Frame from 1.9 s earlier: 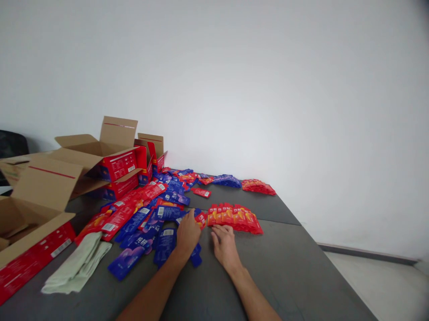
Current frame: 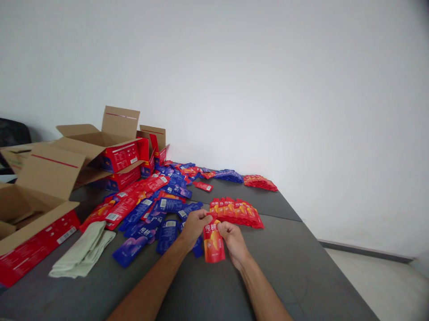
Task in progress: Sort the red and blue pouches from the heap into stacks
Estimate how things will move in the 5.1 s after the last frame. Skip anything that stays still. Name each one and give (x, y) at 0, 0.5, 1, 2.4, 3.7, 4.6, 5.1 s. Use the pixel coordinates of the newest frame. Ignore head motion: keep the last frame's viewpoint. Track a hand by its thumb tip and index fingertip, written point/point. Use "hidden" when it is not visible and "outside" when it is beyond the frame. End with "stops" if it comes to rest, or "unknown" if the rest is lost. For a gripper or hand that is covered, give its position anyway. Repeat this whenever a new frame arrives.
red pouch: (213, 241) (212, 240) (214, 223) (237, 215) hidden hidden hidden
red pouch: hidden hidden hidden hidden hidden (171, 196) (202, 214)
left hand: (214, 217)/(212, 221) (211, 214)/(206, 209) (208, 210)/(204, 205) (231, 209)/(232, 206) (166, 198)/(164, 192) (156, 201)/(156, 192) (193, 216)/(195, 211)
right hand: (220, 224)/(218, 234) (218, 227)/(216, 236) (216, 234)/(215, 236) (251, 223)/(251, 214) (182, 205)/(182, 199) (180, 201)/(179, 197) (208, 209)/(208, 213)

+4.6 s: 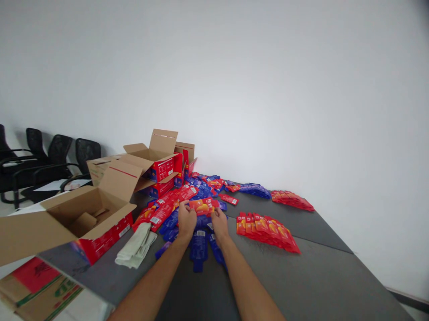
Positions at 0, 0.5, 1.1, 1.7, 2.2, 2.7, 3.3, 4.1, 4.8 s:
red pouch: (203, 207) (232, 227) (249, 254) (252, 241) (274, 234) (277, 228) hidden hidden hidden
left hand: (191, 210)/(190, 202) (223, 228)/(224, 224) (255, 234)/(253, 236) (249, 218)/(249, 220) (269, 241)/(270, 228) (275, 230)/(281, 234) (273, 241)/(271, 222) (269, 244)/(264, 220) (267, 239)/(268, 224)
right hand: (211, 212)/(209, 208) (239, 223)/(238, 227) (253, 237)/(253, 244) (255, 243)/(252, 248) (280, 233)/(275, 231) (283, 236)/(279, 228) (277, 243)/(277, 230) (275, 246)/(280, 226) (276, 241)/(277, 226)

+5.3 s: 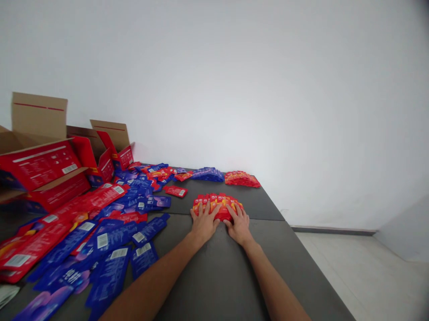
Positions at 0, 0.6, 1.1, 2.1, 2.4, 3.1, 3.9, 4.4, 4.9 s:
row of overlapping red pouches: (218, 206) (231, 196) (243, 194) (248, 191) (249, 191) (249, 195) stops
blue pouch: (150, 230) (150, 230) (150, 230) (150, 230) (150, 230) (150, 230) (150, 230) (154, 227) (179, 230)
left hand: (218, 222)/(219, 206) (233, 208)/(234, 195) unknown
right hand: (227, 220)/(228, 206) (240, 209)/(240, 197) (252, 204)/(252, 193) (259, 199)/(259, 188) (260, 200)/(261, 186) (248, 210)/(254, 192) (206, 243)/(212, 218) (189, 251)/(195, 225) (190, 250)/(191, 230)

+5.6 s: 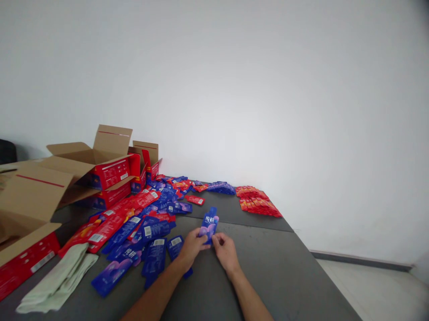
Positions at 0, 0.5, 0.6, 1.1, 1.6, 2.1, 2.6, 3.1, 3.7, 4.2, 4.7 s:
blue pouch: (209, 226) (204, 227) (203, 229) (209, 228) (215, 228) (216, 226) (220, 227) stops
blue pouch: (176, 249) (176, 249) (176, 249) (176, 249) (176, 249) (173, 245) (198, 244) (203, 242) (206, 233) (208, 230) (211, 227)
left hand: (208, 236)/(209, 234) (209, 238)/(209, 236) (208, 234)/(208, 234) (209, 239)/(210, 231) (212, 251)/(218, 240) (199, 254)/(193, 237) (200, 258)/(200, 234) (205, 248)/(208, 236) (196, 228)/(196, 231) (208, 240)/(205, 238) unknown
right hand: (214, 235)/(212, 240) (211, 239)/(213, 244) (211, 241)/(213, 246) (217, 236)/(216, 239) (222, 238)/(218, 233) (215, 242)/(214, 230) (215, 244)/(212, 233) (210, 251)/(199, 239) (216, 239)/(214, 232) (212, 236)/(210, 239) (223, 241)/(219, 229)

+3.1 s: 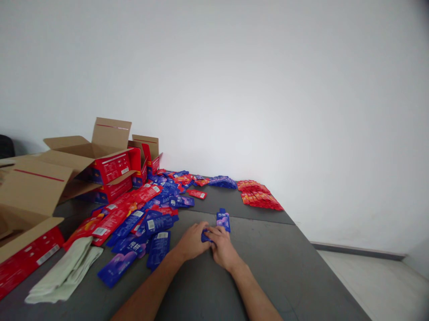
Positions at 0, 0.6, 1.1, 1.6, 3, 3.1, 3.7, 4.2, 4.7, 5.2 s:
blue pouch: (206, 235) (210, 227) (211, 223) (216, 219) (222, 221) stops
blue pouch: (159, 250) (159, 250) (159, 250) (159, 250) (159, 250) (159, 250) (170, 247) (192, 230) (207, 233) (207, 232)
left hand: (209, 241)/(212, 229) (199, 221)/(199, 224) (211, 233)/(209, 231) unknown
right hand: (213, 244)/(203, 232) (220, 232)/(217, 226) (215, 230)/(213, 232) (226, 234)/(222, 223) (228, 232)/(224, 223) (225, 233)/(221, 224) (215, 239)/(210, 232) (216, 239)/(210, 232) (216, 233)/(210, 230) (220, 231)/(218, 234)

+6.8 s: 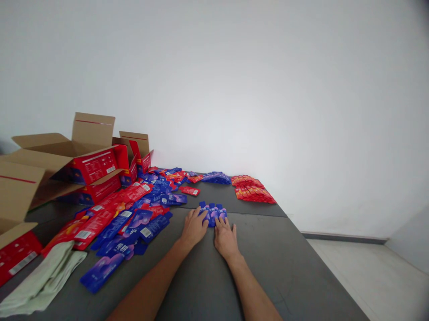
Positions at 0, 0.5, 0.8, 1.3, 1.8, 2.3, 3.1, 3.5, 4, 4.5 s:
blue pouch: (154, 227) (154, 227) (154, 227) (154, 227) (160, 228) (185, 223) (185, 228) (183, 230) (191, 217) (200, 212)
left hand: (205, 221)/(208, 213) (213, 226)/(217, 219) (215, 226)/(219, 217) (188, 227)/(189, 217) (176, 226)/(177, 219) (184, 215)/(188, 217) (189, 215)/(188, 220) (189, 215)/(188, 219) (196, 223)/(191, 214) (199, 218)/(202, 213)
right hand: (218, 229)/(215, 218) (221, 229)/(221, 218) (223, 229)/(222, 218) (213, 230)/(210, 218) (204, 235)/(200, 224) (202, 231)/(198, 224) (197, 239)/(198, 244) (197, 240)/(197, 245) (214, 225)/(212, 217) (219, 227)/(217, 218)

